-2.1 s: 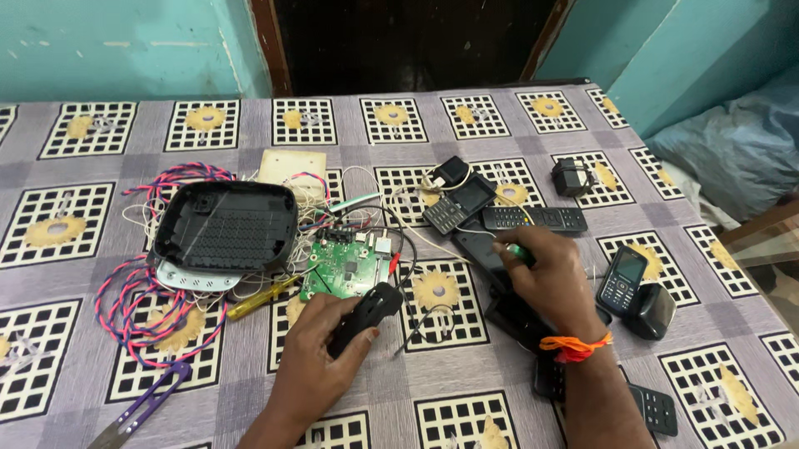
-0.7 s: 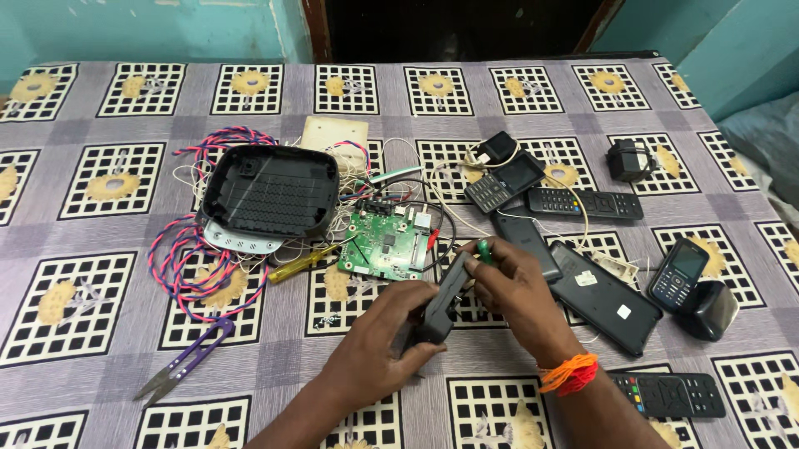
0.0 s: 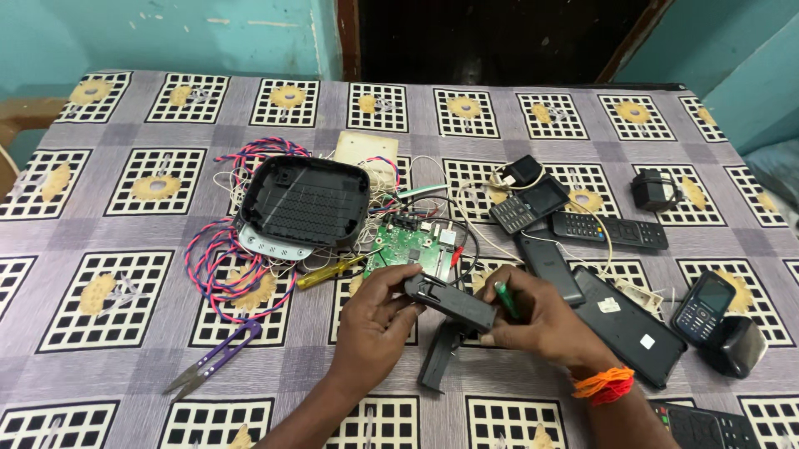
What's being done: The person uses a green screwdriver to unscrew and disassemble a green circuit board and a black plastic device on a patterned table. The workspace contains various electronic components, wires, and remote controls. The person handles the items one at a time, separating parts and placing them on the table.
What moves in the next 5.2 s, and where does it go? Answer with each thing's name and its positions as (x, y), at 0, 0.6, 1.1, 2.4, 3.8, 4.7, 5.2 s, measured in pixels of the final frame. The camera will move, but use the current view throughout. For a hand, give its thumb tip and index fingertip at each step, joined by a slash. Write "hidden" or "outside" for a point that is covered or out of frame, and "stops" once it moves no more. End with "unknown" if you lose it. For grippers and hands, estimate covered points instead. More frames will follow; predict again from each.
green screwdriver: (506, 298) (481, 334) (484, 325) (490, 330) (526, 296) (510, 304) (507, 319)
black plastic plug adapter: (451, 303) (439, 318) (446, 327) (441, 331) (427, 331) (425, 342) (424, 340)
left hand: (417, 310)/(417, 267) (433, 327)/(429, 268) (438, 338)/(437, 282) (442, 341)/(447, 277) (431, 324)/(449, 290) (423, 320)/(453, 305) (420, 313)/(444, 303)
right hand: (486, 342)/(491, 303) (462, 384)/(464, 342) (457, 360)/(453, 304) (460, 352)/(454, 313) (547, 290)/(525, 296) (497, 313)/(494, 302) (487, 330)/(481, 323)

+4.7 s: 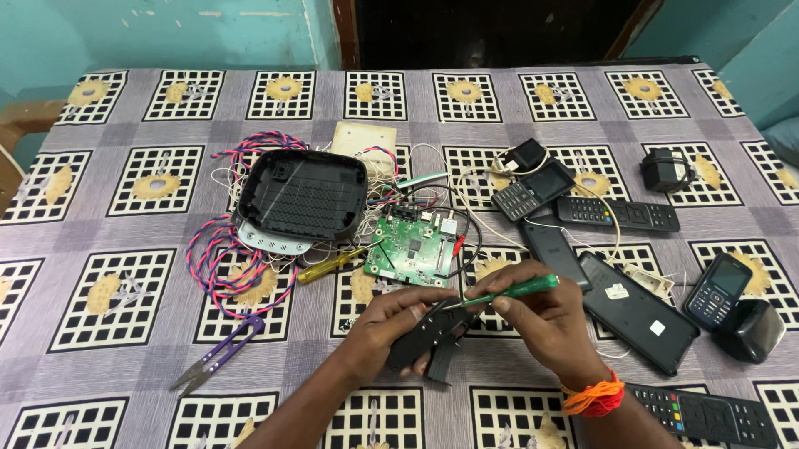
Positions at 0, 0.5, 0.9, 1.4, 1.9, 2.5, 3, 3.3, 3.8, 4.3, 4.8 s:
green screwdriver: (509, 292) (507, 307) (507, 311) (505, 315) (535, 280) (509, 274) (537, 271) (508, 296) (527, 279) (501, 298) (501, 303)
black plastic plug adapter: (424, 333) (424, 331) (421, 328) (420, 328) (423, 327) (429, 354) (423, 321) (426, 321) (424, 320) (421, 322) (419, 325)
left hand: (422, 311)/(453, 295) (419, 304)/(444, 293) (414, 299)/(442, 291) (413, 299)/(441, 291) (415, 298)/(442, 284) (433, 326)/(464, 307) (422, 308)/(442, 282) (427, 316)/(444, 287) (426, 312)/(441, 286) (416, 301)/(438, 286) (415, 301)/(438, 288)
right hand: (496, 301)/(493, 290) (487, 319)/(481, 312) (492, 321)/(483, 319) (490, 326)/(481, 324) (514, 285)/(511, 274) (502, 276)/(496, 268) (528, 274)/(523, 266) (499, 307)/(492, 298) (518, 289)/(513, 284) (491, 307)/(485, 298) (493, 314)/(483, 309)

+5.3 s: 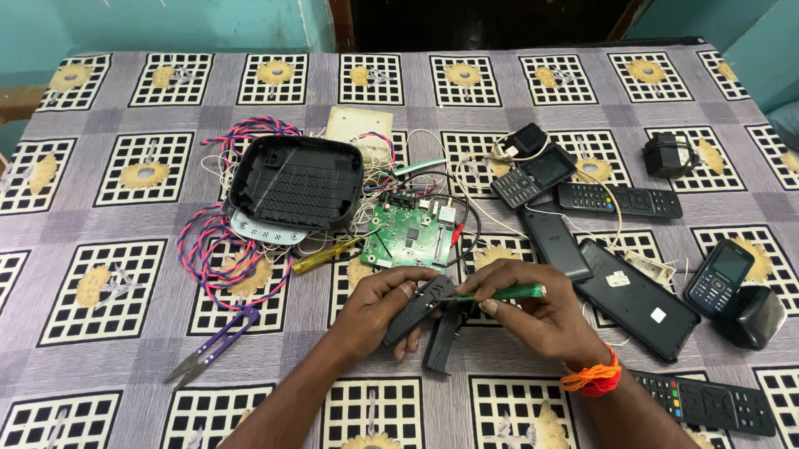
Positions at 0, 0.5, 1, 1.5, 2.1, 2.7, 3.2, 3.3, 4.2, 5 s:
green screwdriver: (502, 294) (507, 291) (505, 274) (520, 252) (529, 258) (475, 293) (463, 300) (471, 285) (458, 333) (443, 358)
black plastic plug adapter: (417, 311) (417, 310) (422, 323) (424, 322) (428, 321) (432, 303) (413, 302) (403, 302) (393, 305) (391, 304)
left hand: (411, 286)/(436, 276) (412, 287)/(435, 275) (421, 301)/(441, 274) (420, 300)/(436, 280) (405, 276)/(420, 289) (392, 276)/(402, 259) (390, 269)/(405, 244) (385, 265)/(406, 243) (379, 267)/(401, 257) (372, 273)/(389, 260)
right hand: (492, 306)/(480, 302) (500, 302)/(488, 297) (493, 284)/(488, 272) (509, 253)/(503, 250) (520, 266)/(511, 276) (462, 316)/(455, 305) (454, 321)/(445, 306) (464, 305)/(453, 308) (434, 338)/(430, 325) (416, 353)/(416, 341)

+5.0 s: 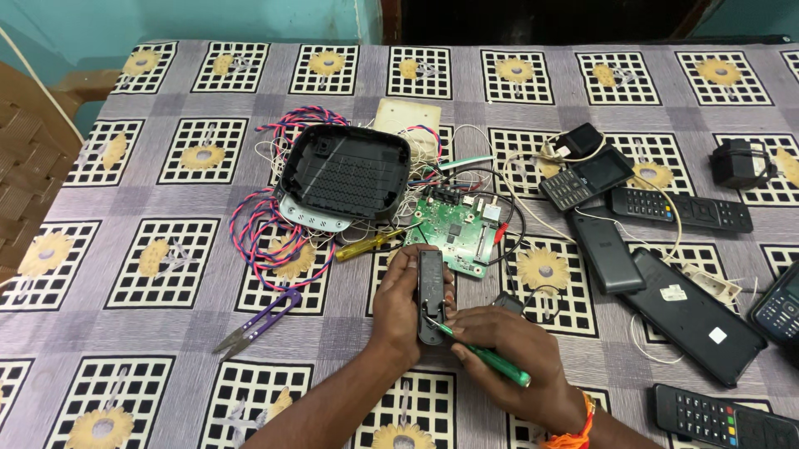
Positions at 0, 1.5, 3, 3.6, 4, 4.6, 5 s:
green screwdriver: (484, 355) (491, 354) (502, 346) (513, 336) (516, 330) (521, 324) (521, 323)
black plastic plug adapter: (431, 297) (431, 298) (439, 299) (445, 297) (442, 297) (446, 301) (447, 302)
left hand: (414, 265)/(432, 252) (416, 262)/(434, 251) (419, 257)/(440, 254) (437, 260)/(446, 250) (436, 258)/(455, 244) (447, 266)/(463, 253) (448, 265)/(464, 255)
right hand: (456, 347)/(458, 336) (463, 355)/(465, 348) (480, 351)/(480, 346) (488, 335)/(487, 329) (492, 328)/(491, 320) (496, 319)/(496, 309) (496, 320)/(498, 313)

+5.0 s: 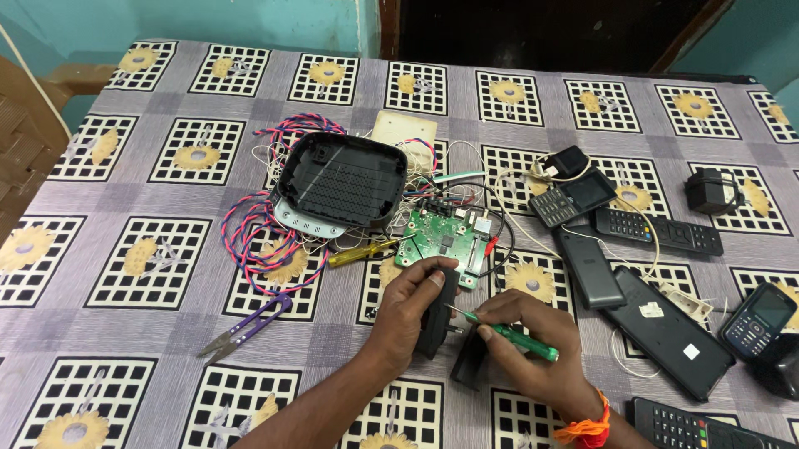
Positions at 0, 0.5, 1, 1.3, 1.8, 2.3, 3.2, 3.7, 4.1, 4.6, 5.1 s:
green screwdriver: (509, 334) (509, 343) (514, 329) (514, 330) (523, 337) (503, 359) (503, 358) (519, 354) (527, 317) (526, 305) (547, 291)
black plastic plug adapter: (437, 312) (436, 312) (439, 316) (438, 318) (436, 313) (436, 310) (435, 310) (434, 305) (438, 314) (462, 324) (467, 293)
left hand: (440, 275)/(455, 266) (441, 276)/(456, 268) (444, 281)/(463, 272) (443, 281)/(462, 274) (438, 274)/(456, 267) (441, 275)/(453, 265) (440, 274)/(452, 268) (431, 267)/(449, 260) (433, 269)/(458, 259) (455, 293)/(470, 277) (466, 319)/(473, 283)
right hand: (485, 331)/(488, 324) (482, 340)/(485, 335) (489, 325)/(491, 314) (491, 324)/(492, 316) (496, 331)/(496, 327) (474, 356)/(479, 352) (474, 359)/(476, 352) (495, 359)/(491, 352) (484, 326)/(489, 300) (485, 328)/(488, 291) (505, 301)/(509, 274)

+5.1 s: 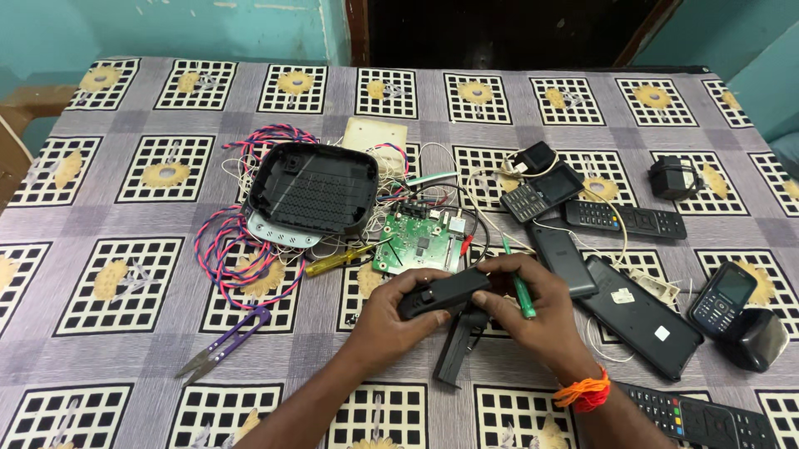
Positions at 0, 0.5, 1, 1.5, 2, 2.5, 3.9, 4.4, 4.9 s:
green screwdriver: (519, 286) (520, 289) (528, 302) (504, 322) (503, 312) (505, 315) (507, 324) (503, 328) (501, 333)
black plastic plug adapter: (443, 293) (441, 291) (418, 294) (421, 301) (424, 306) (427, 310) (428, 322) stops
left hand: (444, 319)/(448, 283) (436, 310)/(418, 277) (409, 274)/(412, 247) (425, 285)/(422, 249) (427, 285)/(427, 270) (426, 285)/(431, 275) (429, 290)/(436, 286) stops
right hand: (481, 298)/(482, 271) (481, 306)/(484, 281) (544, 298)/(481, 293) (467, 337)/(468, 330) (464, 320)/(468, 311) (464, 320)/(467, 313) (467, 326)/(472, 322) (462, 333)/(465, 324) (466, 339)/(462, 329)

